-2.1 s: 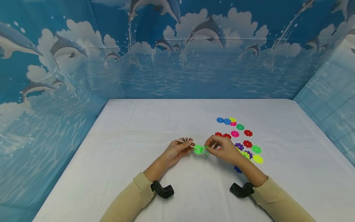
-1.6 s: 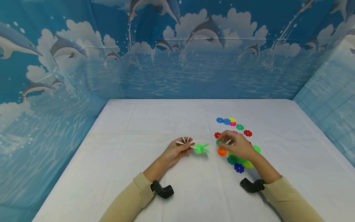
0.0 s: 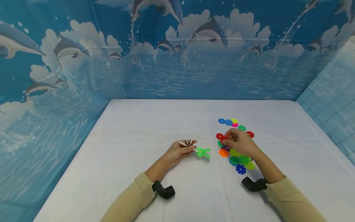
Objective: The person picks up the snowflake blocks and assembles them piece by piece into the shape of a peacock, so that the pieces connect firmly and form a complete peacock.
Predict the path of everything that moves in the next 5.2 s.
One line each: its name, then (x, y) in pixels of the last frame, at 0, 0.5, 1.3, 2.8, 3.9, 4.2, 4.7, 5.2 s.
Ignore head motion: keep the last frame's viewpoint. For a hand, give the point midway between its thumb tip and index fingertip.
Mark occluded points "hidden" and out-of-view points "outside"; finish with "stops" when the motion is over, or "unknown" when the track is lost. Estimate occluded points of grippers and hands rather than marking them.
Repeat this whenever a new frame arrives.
red snowflake block: (224, 139) (204, 144) (203, 145) (201, 144) (198, 143) (197, 142) (196, 141) (194, 140)
red snowflake block: (250, 134) (250, 134) (250, 134) (250, 134) (224, 137) (210, 141) (205, 142) (204, 142)
right hand: (230, 141) (210, 144) (208, 146) (254, 128) (230, 137) (217, 141) (211, 144) (210, 144)

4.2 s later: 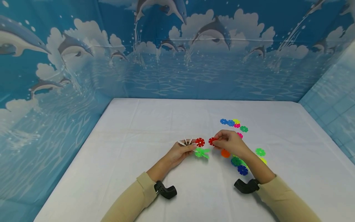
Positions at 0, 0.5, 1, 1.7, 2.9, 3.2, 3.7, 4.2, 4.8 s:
snowflake block peacock assembly: (194, 147) (194, 146) (193, 145) (194, 145) (199, 155) (199, 156) (200, 158) stops
red snowflake block: (200, 142) (199, 141) (197, 140) (200, 141) (202, 148) (202, 149) (202, 152) stops
red snowflake block: (212, 141) (208, 142) (206, 143) (208, 143) (209, 148) (209, 151) (209, 155) stops
red snowflake block: (231, 138) (231, 138) (231, 138) (231, 138) (231, 138) (231, 138) (230, 138) (224, 140) (209, 150)
left hand: (201, 145) (198, 143) (196, 141) (199, 141) (204, 149) (204, 149) (205, 151) stops
right hand: (219, 141) (213, 144) (212, 145) (212, 145) (215, 150) (231, 138) (236, 139) (231, 141) (216, 151)

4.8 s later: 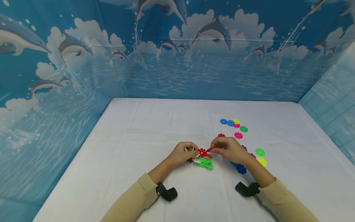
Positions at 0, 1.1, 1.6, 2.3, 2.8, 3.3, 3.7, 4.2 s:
snowflake block peacock assembly: (199, 158) (200, 160) (201, 153) (194, 150) stops
red snowflake block: (209, 156) (208, 160) (213, 154) (202, 156) (200, 159) stops
red snowflake block: (210, 150) (209, 156) (215, 149) (207, 152) (206, 156) stops
red snowflake block: (221, 136) (221, 136) (221, 136) (221, 136) (221, 136) (221, 136) (212, 143) (206, 150)
left hand: (204, 153) (205, 153) (201, 144) (202, 145) stops
right hand: (216, 151) (213, 157) (219, 149) (217, 151) (229, 136) (227, 137) (220, 144) (213, 153)

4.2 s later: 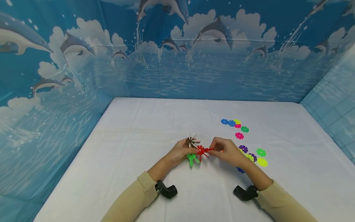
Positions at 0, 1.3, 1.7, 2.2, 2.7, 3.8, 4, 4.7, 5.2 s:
snowflake block peacock assembly: (194, 151) (197, 154) (198, 155) stops
red snowflake block: (200, 150) (201, 154) stops
red snowflake block: (200, 158) (202, 161) (205, 162) stops
yellow snowflake block: (238, 152) (238, 152) (238, 152) (238, 152) (237, 153) (208, 144) (206, 144) stops
right hand: (215, 153) (220, 154) (231, 144) (242, 151) (243, 154) (214, 143) (211, 143) (207, 146) (214, 143)

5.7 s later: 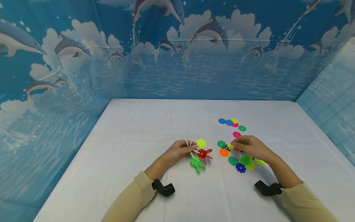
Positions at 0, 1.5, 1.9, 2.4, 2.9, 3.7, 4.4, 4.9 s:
red snowflake block: (202, 154) (202, 155) (206, 148) (206, 150) hidden hidden (206, 148) (206, 150)
yellow snowflake block: (231, 147) (215, 146) (210, 139) (204, 142) (201, 142) (201, 143) (204, 141) (203, 141)
right hand: (236, 145) (221, 145) (216, 136) (211, 138) (207, 139) (206, 139) (221, 134) (244, 144)

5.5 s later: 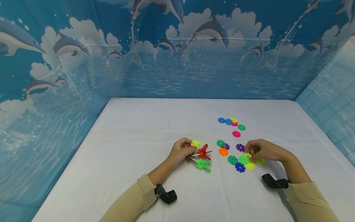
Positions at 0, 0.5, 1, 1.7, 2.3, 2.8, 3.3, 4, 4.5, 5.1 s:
snowflake block peacock assembly: (199, 156) (198, 157) (198, 161) (198, 163) (197, 160) (194, 155) (191, 154) stops
red snowflake block: (202, 154) (202, 156) (202, 159) (201, 163) (201, 160) (196, 156) (193, 155) stops
yellow snowflake block: (195, 145) (197, 146) (198, 149) (198, 152) (200, 150) (200, 147) stops
yellow snowflake block: (247, 156) (238, 145) (217, 144) (204, 147) (207, 146) (208, 147) (205, 146) stops
yellow snowflake block: (260, 161) (260, 161) (260, 161) (260, 161) (260, 161) (260, 161) (260, 161) (259, 160) (246, 147) (219, 145)
right hand: (251, 157) (243, 144) (223, 142) (209, 148) (210, 149) (216, 149) (241, 150) (265, 160) (249, 149) (223, 146)

